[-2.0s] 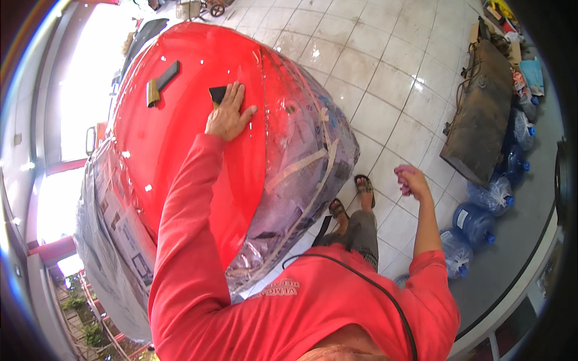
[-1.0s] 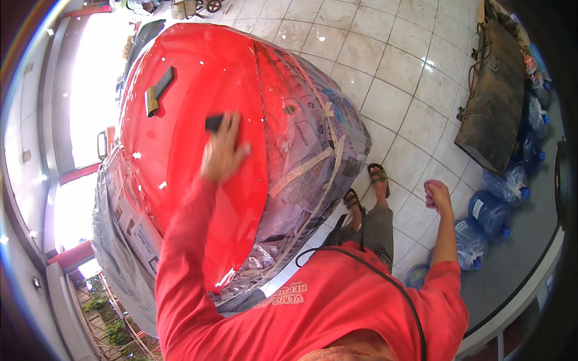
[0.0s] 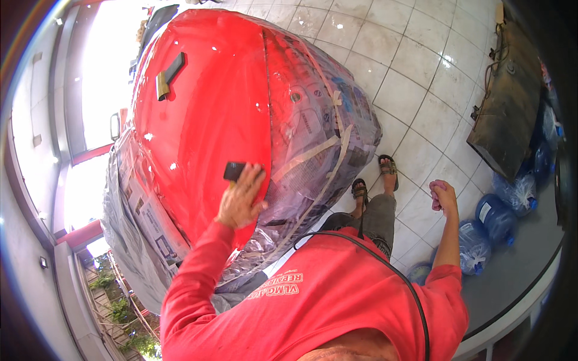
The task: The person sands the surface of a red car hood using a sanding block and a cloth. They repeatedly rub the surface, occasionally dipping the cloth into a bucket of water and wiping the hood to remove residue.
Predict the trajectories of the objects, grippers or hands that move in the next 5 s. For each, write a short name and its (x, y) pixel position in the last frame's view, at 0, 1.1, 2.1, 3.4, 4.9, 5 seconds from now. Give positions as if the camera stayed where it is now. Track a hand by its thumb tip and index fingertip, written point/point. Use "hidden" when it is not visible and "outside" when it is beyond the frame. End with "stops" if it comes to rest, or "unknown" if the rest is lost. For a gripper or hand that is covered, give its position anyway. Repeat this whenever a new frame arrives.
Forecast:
sanding block with black sandpaper: (236, 171) (227, 166) (230, 49) (230, 40) (228, 158) (225, 149)
pink cloth: (437, 194) (435, 181) (408, 160) (427, 240) (446, 214) (443, 217)
left hand: (268, 203)/(261, 172) (261, 193)/(247, 159) (258, 61)/(254, 48) (251, 48)/(251, 39) (250, 175)/(252, 158) (246, 168)/(249, 150)
right hand: (433, 187)/(431, 184) (431, 174)/(428, 171) (404, 158)/(403, 150) (426, 231)/(424, 235) (445, 207)/(443, 205) (440, 210)/(439, 208)

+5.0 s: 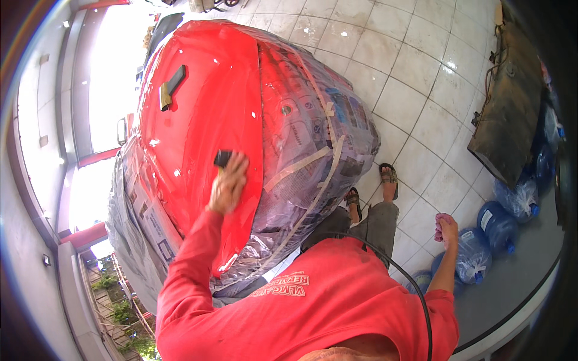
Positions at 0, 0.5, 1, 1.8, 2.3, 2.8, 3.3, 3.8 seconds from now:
sanding block with black sandpaper: (223, 159) (232, 189) (233, 190) (234, 214) (227, 197) (218, 144) (223, 153) (231, 171)
pink cloth: (441, 227) (445, 215) (430, 239) (415, 253) (407, 251) (419, 244) (431, 205) (425, 175)
left hand: (242, 177)/(246, 161) (252, 202)/(254, 185) (254, 205)/(258, 190) (252, 228)/(256, 217) (246, 212)/(249, 199) (230, 153)/(237, 139) (241, 170)/(243, 152) (250, 180)/(252, 161)
right hand: (438, 219)/(437, 217) (443, 206)/(444, 198) (428, 229)/(427, 226) (412, 247)/(411, 243) (404, 245)/(403, 240) (418, 237)/(417, 231) (426, 198)/(426, 188) (418, 171)/(420, 159)

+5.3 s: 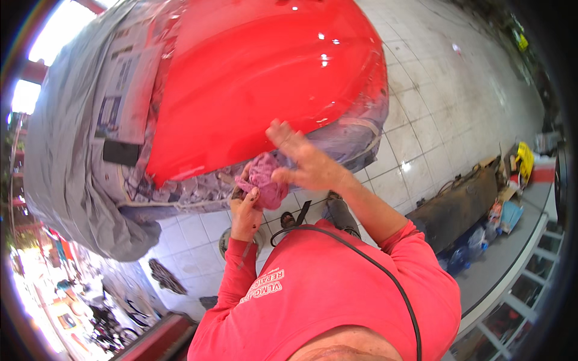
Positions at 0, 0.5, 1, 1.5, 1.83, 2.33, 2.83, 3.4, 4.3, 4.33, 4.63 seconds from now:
sanding block with black sandpaper: (238, 192) (232, 271) (245, 269) (240, 269) (237, 269) (232, 269) (212, 132) (209, 241) (220, 249) (224, 254) (279, 297)
pink cloth: (266, 180) (238, 259) (247, 261) (262, 232) (254, 241) (237, 260) (239, 120) (237, 96) (346, 67) (349, 68) (292, 76)
left hand: (254, 190)/(251, 164) (234, 259)/(231, 257) (242, 261)/(240, 261) (260, 229)/(258, 238) (264, 235)/(264, 237) (233, 261)/(232, 257) (241, 132)/(214, 114) (209, 238)/(200, 234) (220, 244)/(216, 242) (226, 249)/(223, 249) (279, 284)/(277, 287)
right hand: (278, 173)/(279, 125) (227, 153)/(228, 113) (202, 123)/(193, 100) (199, 62)/(215, 31) (201, 53)/(219, 28) (201, 141)/(193, 111) (243, 95)/(233, 96) (234, 111)/(242, 78) (327, 69)/(335, 53) (333, 69)/(341, 53) (285, 85)/(289, 60)

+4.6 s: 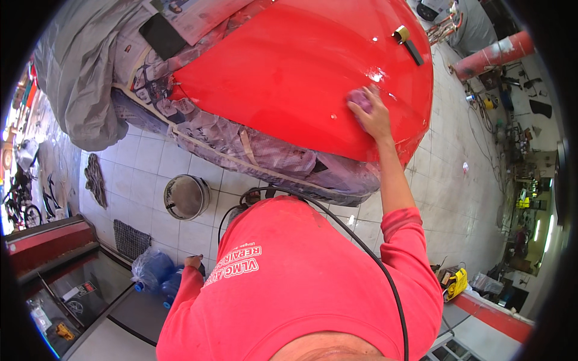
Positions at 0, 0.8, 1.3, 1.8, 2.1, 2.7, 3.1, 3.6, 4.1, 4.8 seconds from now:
sanding block with black sandpaper: (198, 265) (199, 252) (187, 229) (200, 184) (288, 161) (322, 129) (330, 121) (334, 118) (332, 118) (329, 117)
pink cloth: (360, 102) (196, 94) (340, 132) (392, 107) (403, 117) stops
wet masking newspaper strip: (226, 135) (226, 135) (226, 135) (226, 135) (226, 135) (226, 135) (226, 135) (226, 134) (220, 139) (228, 155)
left hand: (204, 254)/(200, 255) (201, 240)/(201, 244) (192, 218)/(189, 218) (202, 181)/(190, 170) (276, 158)/(263, 141) (247, 131)/(247, 124) (215, 114)/(194, 99) (206, 103)/(186, 94) (195, 138)/(188, 129) (294, 172)/(286, 152)
right hand: (350, 104)/(365, 88) (202, 106)/(203, 78) (334, 137)/(348, 117) (383, 103)/(405, 90) (319, 159)/(311, 140) (337, 130)/(335, 129) (344, 125)/(341, 124) stops

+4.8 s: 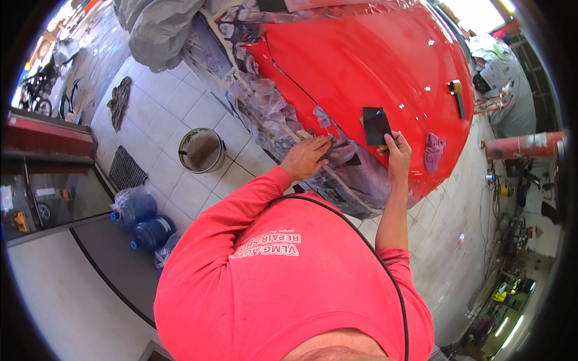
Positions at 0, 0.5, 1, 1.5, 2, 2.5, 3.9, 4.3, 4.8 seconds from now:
sanding block with black sandpaper: (376, 125) (421, 166) (390, 164) (371, 166) (366, 167) (362, 158) (344, 153) (339, 150) (355, 166)
wet masking newspaper strip: (275, 117) (283, 119) (285, 118) (264, 103) (269, 112) stops
left hand: (326, 159)/(327, 139) (350, 170)/(339, 133) (334, 177)/(343, 149) (303, 131)/(293, 102) (283, 72)/(268, 52) (258, 33)/(248, 18) (332, 152)/(325, 153) (330, 150)/(324, 144) (341, 174)/(334, 146)
right hand: (388, 135)/(385, 134) (423, 180)/(422, 177) (401, 174)/(399, 171) (384, 173)/(382, 172) (378, 173)/(378, 172) (375, 164)/(375, 165) (354, 167)/(346, 172) (350, 158)/(347, 154) (358, 159)/(353, 154)

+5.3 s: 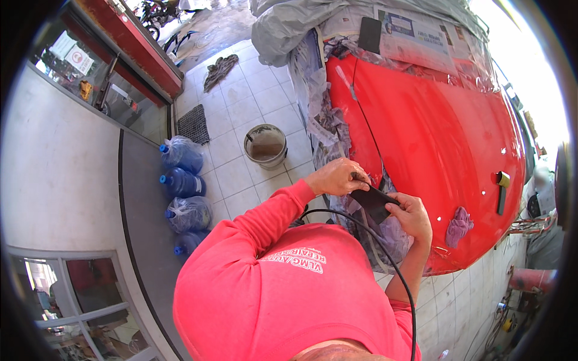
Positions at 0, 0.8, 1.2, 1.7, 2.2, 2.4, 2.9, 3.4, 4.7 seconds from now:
sanding block with black sandpaper: (374, 201) (379, 206) (340, 198) (290, 168) (266, 155) (260, 151) (255, 148) (250, 145) (215, 124)
pink cloth: (459, 227) (459, 227) (460, 218) (304, 149) (253, 158) (265, 153) (273, 175) (259, 146) (251, 107)
left hand: (365, 189)/(368, 184) (376, 222)/(398, 197) (342, 194)/(353, 180) (302, 159)/(304, 138) (255, 153)/(256, 153) (269, 154)/(266, 151) (275, 171)/(271, 170) (255, 148)/(256, 144) (213, 120)/(213, 117)
right hand: (386, 205)/(383, 199) (384, 220)/(387, 210) (452, 212)/(460, 208) (360, 126)/(379, 105) (400, 117)/(421, 109) (405, 113)/(429, 105) (407, 101)/(433, 100) (369, 98)/(394, 96) (252, 113)/(252, 110)

